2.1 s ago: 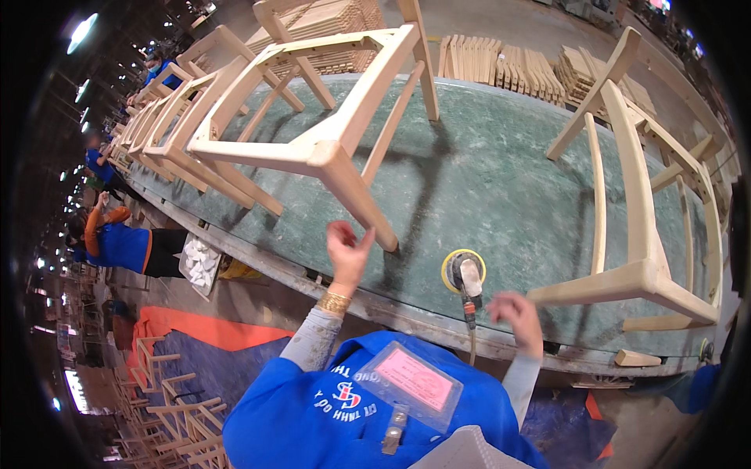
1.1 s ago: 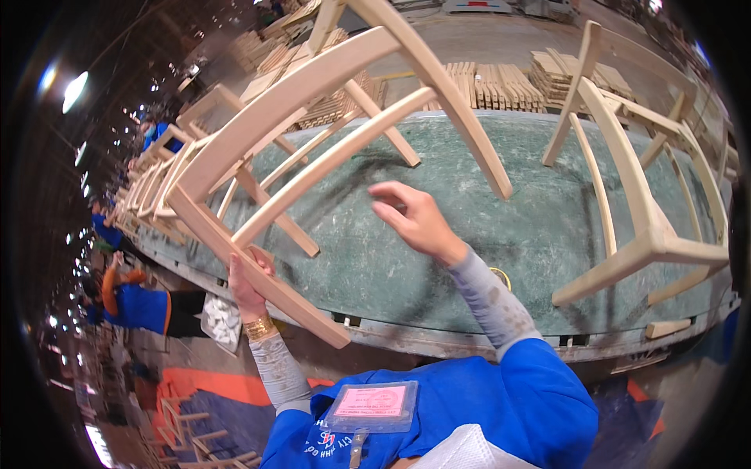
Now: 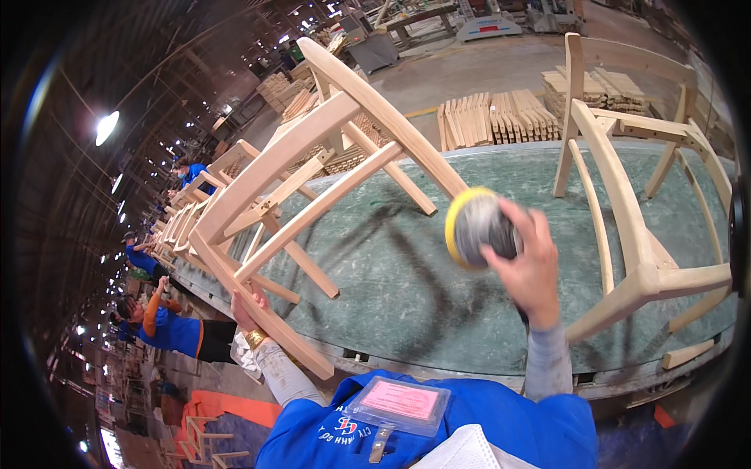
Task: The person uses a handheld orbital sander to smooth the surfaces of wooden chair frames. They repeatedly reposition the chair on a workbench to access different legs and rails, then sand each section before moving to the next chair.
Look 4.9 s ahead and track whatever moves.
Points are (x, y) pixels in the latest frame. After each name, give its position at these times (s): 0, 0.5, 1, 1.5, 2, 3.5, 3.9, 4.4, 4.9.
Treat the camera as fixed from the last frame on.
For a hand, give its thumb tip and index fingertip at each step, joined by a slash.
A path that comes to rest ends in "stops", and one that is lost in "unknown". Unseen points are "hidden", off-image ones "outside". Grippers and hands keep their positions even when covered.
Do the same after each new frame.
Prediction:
wooden chair frame: (323, 188) (328, 200) (329, 194) (331, 188) (339, 188) (332, 188) (319, 196) (322, 194) (310, 191)
orbital sander with yellow pad: (483, 229) (453, 168) (407, 137) (381, 116) (401, 111) (518, 228) (466, 208) (499, 268) (420, 314)
left hand: (229, 288)/(252, 289) (245, 314)/(268, 315) (240, 304)/(261, 292) (245, 308)/(264, 297) (250, 315)/(269, 309) (226, 289)/(248, 272) (216, 277)/(248, 270) (218, 273)/(253, 269) (222, 267)/(255, 260)
right hand: (489, 252)/(502, 205) (460, 178)/(463, 138) (427, 158)/(423, 117) (415, 133)/(412, 91) (428, 120)/(435, 79) (526, 237)/(548, 203) (486, 210)/(498, 171) (517, 267)/(527, 229) (441, 315)/(443, 274)

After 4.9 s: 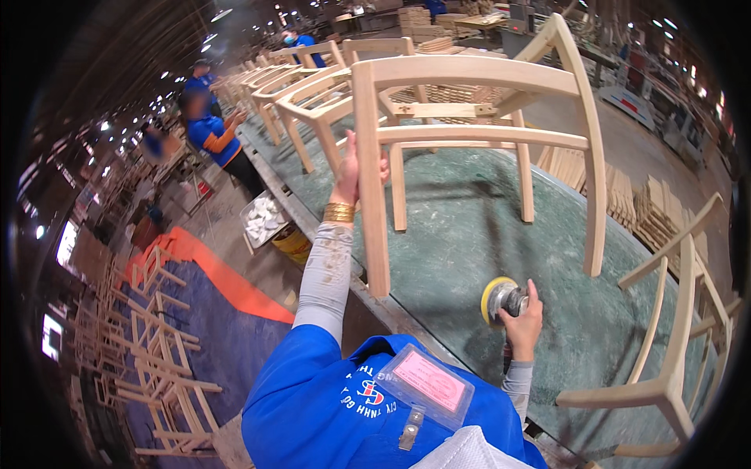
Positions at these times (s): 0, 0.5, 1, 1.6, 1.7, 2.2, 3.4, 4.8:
wooden chair frame: (475, 129) (469, 134) (432, 139) (428, 137) (432, 136) (452, 133) (487, 139) (495, 129)
orbital sander with yellow pad: (505, 301) (471, 319) (444, 276) (459, 327) (469, 327) (473, 333) (473, 333) (492, 335)
left hand: (344, 131)/(384, 149) (352, 128)/(389, 146) (373, 120)/(410, 134) (368, 110)/(402, 123) (369, 110)/(402, 124) (380, 133)/(409, 145) (375, 160)/(373, 149) (388, 122)/(391, 123)
right hand: (503, 312)/(532, 280) (475, 323)/(497, 296) (459, 294)/(490, 273) (463, 334)/(492, 322) (473, 334)/(500, 323) (381, 249)/(414, 232) (515, 314)/(521, 315) (488, 338)/(513, 330)

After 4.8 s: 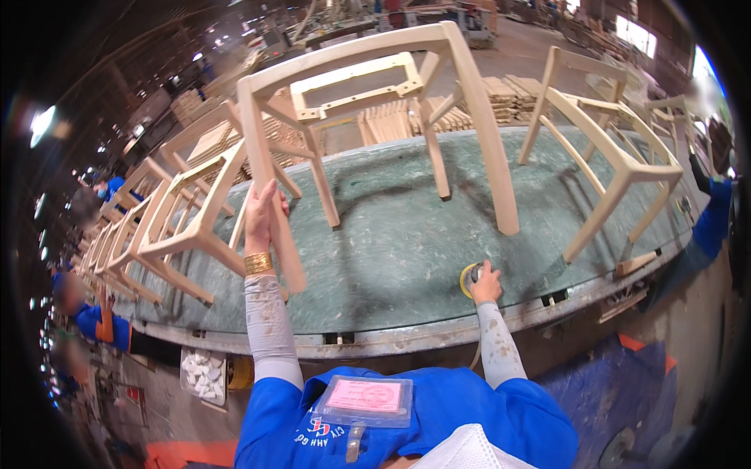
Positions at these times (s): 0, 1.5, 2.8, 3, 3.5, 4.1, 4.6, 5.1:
wooden chair frame: (370, 123) (354, 155) (374, 155) (372, 157) (365, 151) (349, 121) (340, 120) (306, 129)
orbital sander with yellow pad: (474, 280) (449, 108) (464, 131) (463, 141) (400, 238) (408, 275) (389, 276) (363, 286)
left hand: (274, 180)/(273, 181) (294, 251)/(300, 246) (303, 277)/(307, 266) (304, 277)/(307, 267) (298, 258)/(301, 252) (274, 179)/(285, 186) (281, 175)/(298, 177) (289, 165)/(301, 158)
right hand: (477, 282)/(487, 259) (463, 122)/(486, 71) (476, 154)/(509, 105) (479, 159)/(513, 109) (410, 255)/(421, 200) (414, 288)/(427, 244) (404, 288)/(413, 243) (393, 298)/(397, 254)

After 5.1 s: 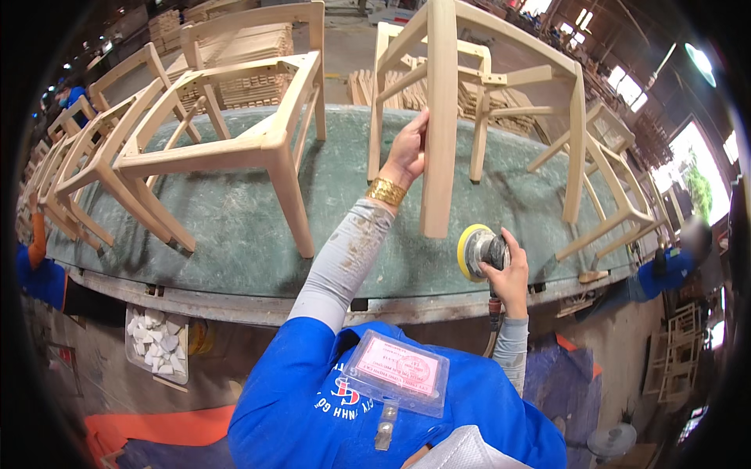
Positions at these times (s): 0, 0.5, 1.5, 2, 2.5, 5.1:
wooden chair frame: (469, 88) (458, 90) (484, 99) (495, 109) (493, 113) hidden
orbital sander with yellow pad: (482, 253) (471, 273) (397, 267) (411, 262) (411, 262) (571, 238)
left hand: (425, 109)/(443, 110) (433, 104)/(450, 108) (440, 110)/(458, 120) (423, 114)/(445, 120) (409, 102)/(389, 71) unknown
right hand: (485, 267)/(505, 230) (477, 289)/(499, 253) (400, 272)/(407, 248) (436, 207)/(453, 189) (424, 221)/(454, 199) (565, 247)/(579, 231)

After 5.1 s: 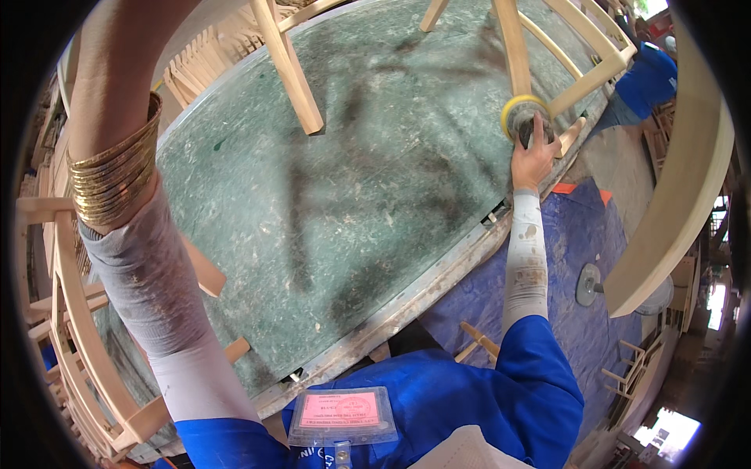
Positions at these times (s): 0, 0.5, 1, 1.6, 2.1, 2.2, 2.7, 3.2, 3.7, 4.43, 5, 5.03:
wooden chair frame: hidden hidden (385, 12) (353, 4) outside outside outside outside outside outside outside (321, 6)
orbital sander with yellow pad: (527, 121) (522, 107) (531, 118) (523, 112) (526, 116) (527, 114) (531, 105) (525, 84) (460, 224) (395, 312) (309, 325) (306, 321)
right hand: (522, 138)/(538, 112) (514, 132)/(528, 103) (526, 139)/(539, 111) (519, 138)/(528, 107) (521, 137)/(532, 108) (523, 136)/(532, 105) (525, 127)/(532, 93) (524, 109)/(526, 74) (459, 233)/(496, 198) (401, 331)/(422, 299) (309, 332)/(288, 307) (305, 331)/(283, 306)

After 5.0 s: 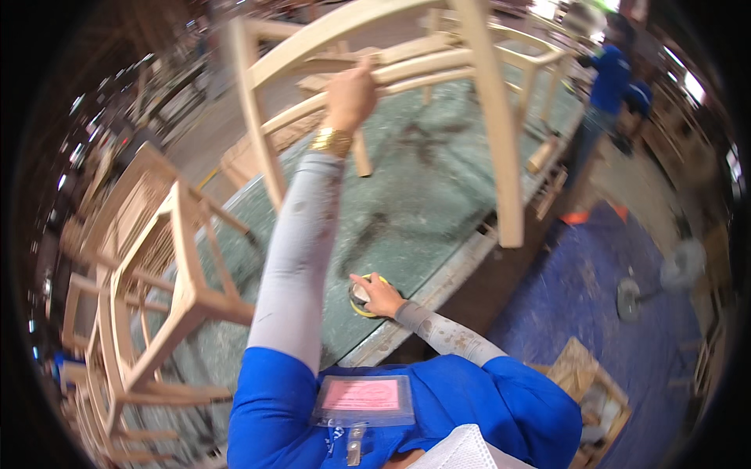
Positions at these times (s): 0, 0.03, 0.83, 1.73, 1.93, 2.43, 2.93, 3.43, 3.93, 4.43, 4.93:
wooden chair frame: (375, 76) (375, 81) (388, 128) (361, 157) (362, 143) (394, 100) (391, 103) (373, 108) hidden hidden hidden
orbital sander with yellow pad: (368, 297) (366, 294) (367, 293) (367, 293) (367, 293) (367, 293) (367, 293) (367, 293) (367, 293) (362, 292) (297, 290)
wooden chair frame: (158, 270) (158, 270) (158, 270) (158, 270) (158, 270) (158, 270) (158, 270) (158, 270) (167, 289) (156, 301) (163, 292)
left hand: (368, 77)/(371, 66) (369, 77)/(373, 66) (416, 121)/(412, 118) (357, 219)/(352, 218) (356, 203)/(352, 201) (348, 146)/(342, 136) (340, 172)/(349, 163) (334, 293)/(333, 291) (287, 297)/(266, 293) (205, 344)/(202, 336) (161, 313)/(171, 328)
right hand: (368, 300)/(353, 273) (365, 300)/(350, 272) (479, 260)/(495, 242) (414, 317)/(428, 296) (411, 295)/(425, 278) (386, 236)/(398, 213) (469, 159)/(478, 154) (392, 255)/(393, 256) (242, 241)/(243, 244) (369, 298)/(363, 266) (312, 301)/(308, 266)

